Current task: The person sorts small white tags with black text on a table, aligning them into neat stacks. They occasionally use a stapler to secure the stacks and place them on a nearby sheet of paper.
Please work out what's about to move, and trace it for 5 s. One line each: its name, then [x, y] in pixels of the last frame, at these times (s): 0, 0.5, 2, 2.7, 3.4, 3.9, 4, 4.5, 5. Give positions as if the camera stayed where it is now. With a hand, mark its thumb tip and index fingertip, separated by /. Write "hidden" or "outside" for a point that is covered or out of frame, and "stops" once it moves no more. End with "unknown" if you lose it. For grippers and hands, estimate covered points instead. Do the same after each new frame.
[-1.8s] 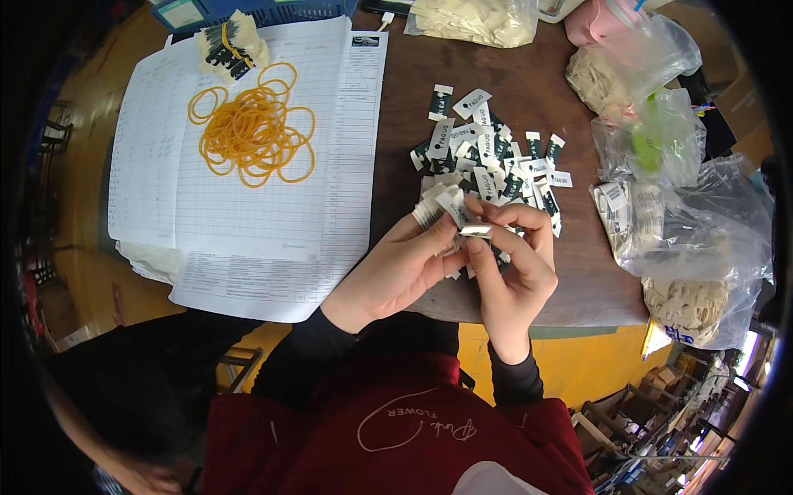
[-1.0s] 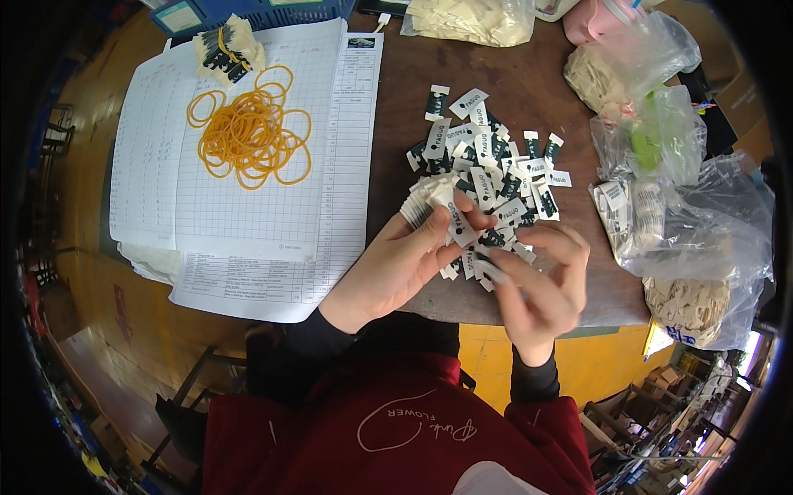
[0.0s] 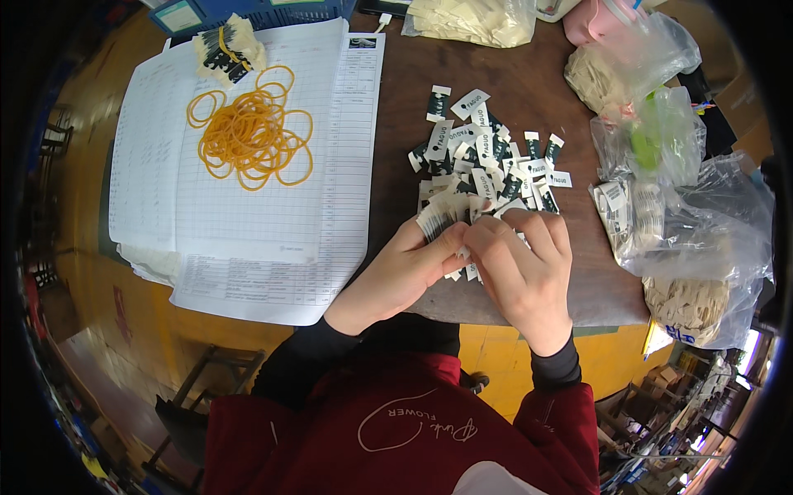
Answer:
stack of white tags: [444, 218] [446, 276] [416, 286] [431, 253] [447, 279] [435, 280] [422, 273] [441, 283] [432, 263]
small white and black tag: hidden hidden [519, 248] [512, 266] hidden hidden hidden hidden hidden
left hand: [459, 222]/[476, 200] [469, 278]/[489, 262] [437, 289]/[455, 274] [449, 264]/[464, 242] [454, 280]/[471, 267] [453, 289]/[468, 283] [437, 275]/[455, 263] [462, 292]/[481, 279] [452, 266]/[471, 248]
right hand: [475, 246]/[473, 234] [459, 311]/[443, 252] [530, 258]/[535, 242] [495, 281]/[487, 274] [454, 324]/[475, 264] [465, 331]/[481, 265] [513, 291]/[535, 247] [454, 328]/[471, 271] [473, 300]/[491, 286]

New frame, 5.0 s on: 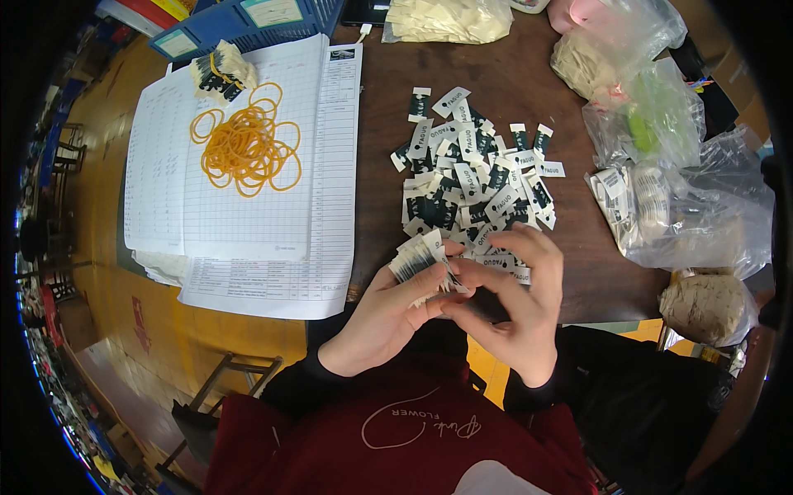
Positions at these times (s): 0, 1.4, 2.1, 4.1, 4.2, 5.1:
stack of white tags: [420, 260] [385, 281] [422, 300] [426, 281] [428, 279] [431, 270]
small white and black tag: hidden hidden hidden [501, 212] [492, 225] [479, 265]
left hand: [438, 261]/[460, 244] [400, 282]/[427, 271] [438, 318]/[457, 291] [424, 272]/[459, 263] [433, 269]/[465, 257] [444, 264]/[467, 247]
right hand: [465, 296]/[479, 280] [471, 263]/[483, 251] [440, 320]/[438, 329] [515, 229]/[530, 220] [497, 248]/[514, 236] [470, 292]/[471, 268]

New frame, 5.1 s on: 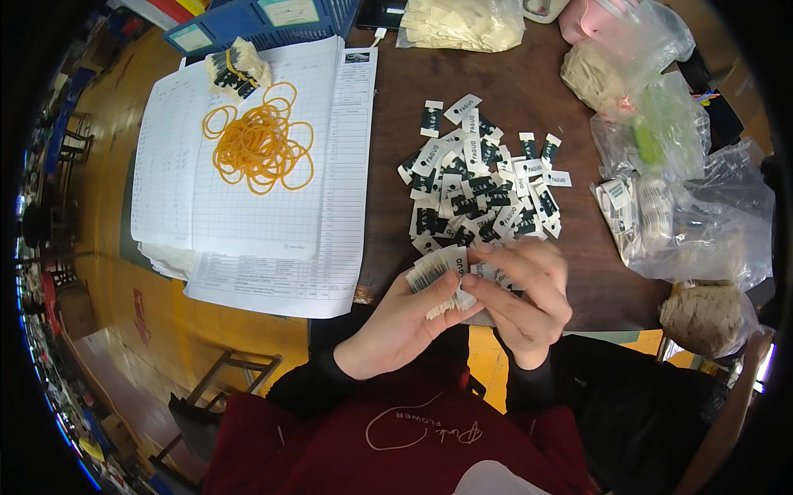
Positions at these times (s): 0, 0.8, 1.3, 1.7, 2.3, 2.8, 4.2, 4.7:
stack of white tags: [437, 273] [427, 279] [411, 287] [407, 280] [403, 270] [402, 267] [396, 283] [396, 283]
small white and black tag: hidden hidden hidden hidden [448, 285] [471, 294] hidden hidden
left hand: [450, 268]/[473, 252] [440, 287]/[467, 262] [425, 292]/[451, 281] [422, 282]/[447, 271] [417, 284]/[442, 243] [414, 274]/[434, 242] [413, 288]/[432, 271] [413, 287]/[434, 270]
right hand: [475, 297]/[477, 273] [447, 336]/[445, 283] [486, 280]/[484, 221] [503, 199]/[492, 177] [445, 278]/[456, 253] [482, 292]/[497, 276] [496, 244]/[492, 214] [469, 248]/[474, 222]

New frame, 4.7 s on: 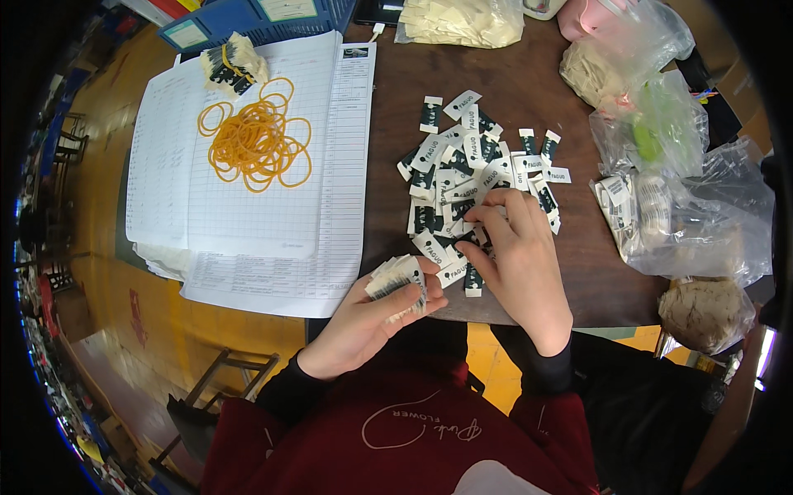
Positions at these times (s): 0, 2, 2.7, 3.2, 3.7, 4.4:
stack of white tags: [396, 281] [410, 274] [420, 278] [394, 268] [396, 261] [438, 228]
small white and black tag: hidden hidden hidden hidden [475, 249] [496, 220]
left hand: [414, 285]/[434, 267] [427, 281]/[444, 252] [434, 280]/[451, 256] [401, 266]/[421, 249] [410, 263]/[428, 242] [459, 226]/[472, 206]
right hand: [469, 245]/[474, 219] [538, 246]/[547, 226] [484, 278]/[487, 265] [487, 269]/[480, 252] [499, 255]/[506, 244] [507, 217]/[505, 200]

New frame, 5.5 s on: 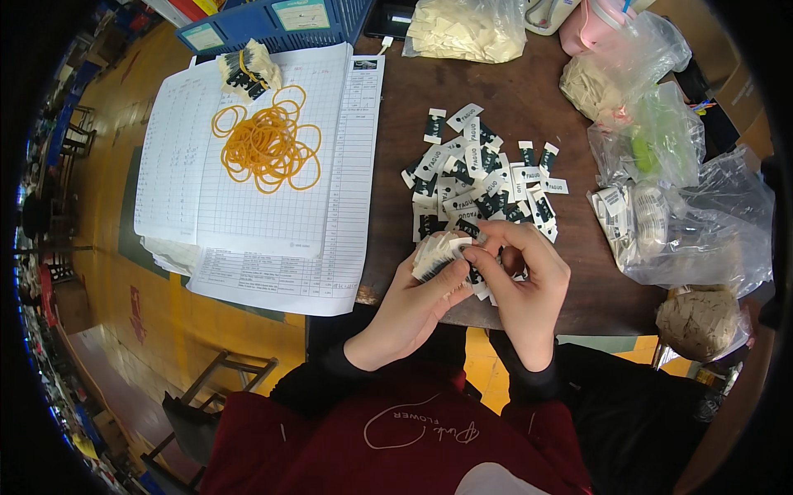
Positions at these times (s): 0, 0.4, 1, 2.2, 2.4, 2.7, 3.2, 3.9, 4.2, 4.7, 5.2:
stack of white tags: [439, 254] [430, 260] [401, 259] [421, 269] [431, 277] [429, 274] [394, 254] [400, 266] [431, 272] [412, 316] [381, 290]
small white and black tag: hidden hidden [496, 235] [495, 264] [502, 289] [497, 290] [480, 322] [469, 282] [461, 269] hidden hidden
left hand: [456, 260]/[466, 234] [440, 262]/[460, 239] [414, 260]/[434, 240] [431, 265]/[457, 250] [444, 280]/[465, 261] [441, 279]/[461, 259] [406, 254]/[421, 236] [421, 274]/[429, 243] [440, 277]/[454, 252] [431, 320]/[450, 305] [391, 291]/[412, 274]
right hand: [473, 254]/[482, 226] [466, 278]/[462, 266] [501, 243]/[518, 229] [467, 309]/[459, 292] [472, 312]/[462, 300] [466, 315]/[458, 300] [474, 328]/[478, 310] [461, 295]/[464, 283] [463, 283]/[470, 274] [431, 351]/[413, 298] [483, 280]/[485, 248]

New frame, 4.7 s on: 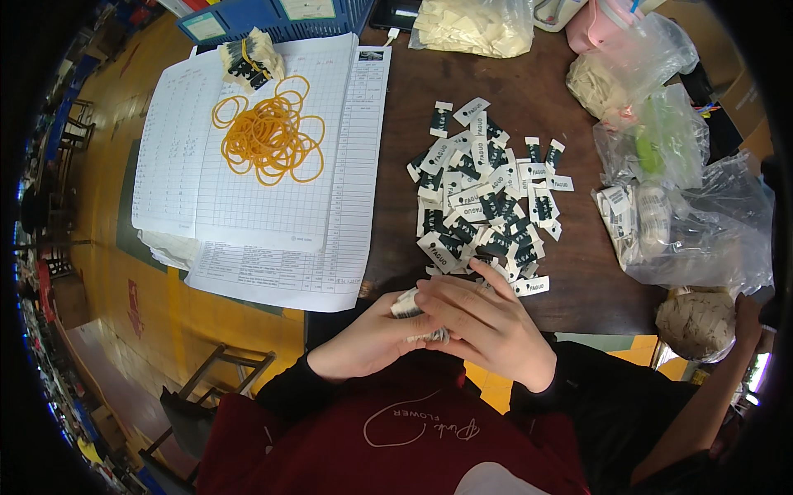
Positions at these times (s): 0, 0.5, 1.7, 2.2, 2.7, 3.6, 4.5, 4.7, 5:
stack of white tags: [415, 312] [384, 286] [386, 278] [390, 283] [379, 277] [376, 267] stops
left hand: [435, 316]/[454, 301] [395, 287]/[416, 270] [396, 281]/[410, 261] [394, 275]/[406, 259] [379, 263]/[391, 247] [376, 247]/[390, 233] stops
right hand: [434, 347]/[417, 295] [486, 276]/[489, 244] [495, 249]/[506, 198] [496, 242]/[498, 222] [501, 230]/[506, 221] [506, 211]/[507, 195] [498, 226]/[497, 211] stops

